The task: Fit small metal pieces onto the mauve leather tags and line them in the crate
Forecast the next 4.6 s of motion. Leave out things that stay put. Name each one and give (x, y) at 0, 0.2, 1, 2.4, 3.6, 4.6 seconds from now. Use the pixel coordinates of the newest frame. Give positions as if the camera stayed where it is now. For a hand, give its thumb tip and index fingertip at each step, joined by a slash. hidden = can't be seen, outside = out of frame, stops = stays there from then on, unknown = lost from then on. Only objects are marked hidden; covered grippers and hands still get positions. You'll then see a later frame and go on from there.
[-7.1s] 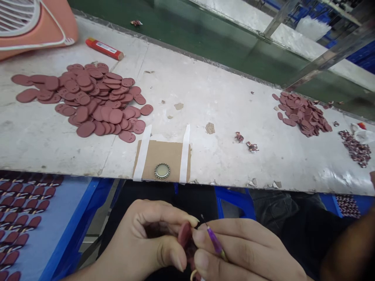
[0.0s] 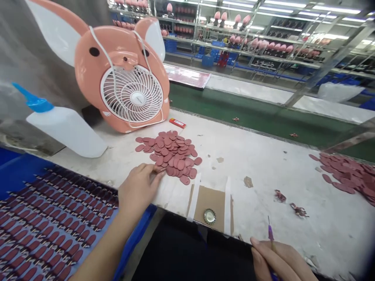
purple-tipped wooden applicator stick: hidden hidden (274, 267) hidden (269, 234) (318, 268)
mauve oval leather tag: (159, 169) (183, 194) (222, 237) (220, 238) (198, 227) (211, 231)
left hand: (164, 172)/(160, 173) (181, 193)/(181, 194) (214, 236)/(224, 226) (225, 241)/(224, 229) (200, 227)/(201, 217) (212, 231)/(213, 221)

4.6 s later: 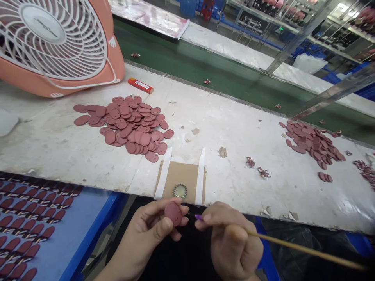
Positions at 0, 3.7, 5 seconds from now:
purple-tipped wooden applicator stick: (281, 243) (293, 232) (258, 268)
mauve oval leather tag: (173, 213) hidden (203, 228)
small metal ornament: (207, 82) (252, 202) (213, 233)
right hand: (230, 224)/(202, 219) (250, 207)/(248, 191) (219, 237)/(211, 230)

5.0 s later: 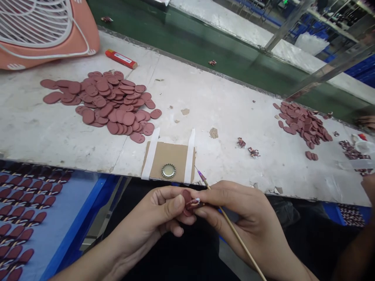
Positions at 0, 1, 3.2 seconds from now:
purple-tipped wooden applicator stick: (234, 230) (226, 233) (225, 200)
mauve oval leather tag: (186, 201) (184, 205) (162, 209)
small metal ornament: (194, 204) (189, 212) (174, 226)
left hand: (188, 198)/(195, 202) (187, 203)/(193, 201) (170, 230)/(172, 195)
right hand: (201, 208)/(190, 200) (199, 212)/(188, 205) (191, 235)/(198, 198)

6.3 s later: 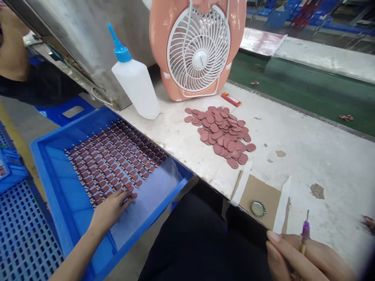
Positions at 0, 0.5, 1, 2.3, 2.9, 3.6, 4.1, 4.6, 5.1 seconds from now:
mauve oval leather tag: hidden hidden (265, 205) (248, 211) (293, 241) (249, 213) (247, 210) (270, 228) (257, 217)
left hand: (132, 197)/(133, 197) (212, 144)/(211, 134) (262, 193)/(261, 189) (254, 208)/(249, 203) (305, 244)/(294, 234) (256, 211)/(251, 206) (252, 208)/(250, 203) (275, 229)/(271, 220) (262, 217)/(261, 212)

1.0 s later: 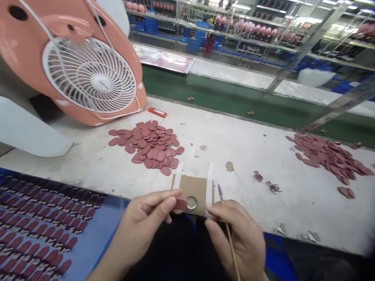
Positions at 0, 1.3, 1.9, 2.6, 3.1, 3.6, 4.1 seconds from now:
purple-tipped wooden applicator stick: (230, 242) (263, 229) (259, 271) (268, 232) (261, 242) (253, 255) (250, 220)
mauve oval leather tag: (180, 205) (170, 217) (199, 226) (176, 217) (172, 215) (187, 223) (180, 218)
left hand: (174, 195)/(179, 190) (168, 213)/(177, 206) (202, 225)/(205, 217) (177, 213)/(181, 208) (173, 212)/(178, 207) (188, 223)/(192, 214) (182, 216)/(187, 210)
right hand: (212, 217)/(208, 209) (218, 211)/(205, 211) (245, 271)/(217, 250) (220, 213)/(209, 213) unknown

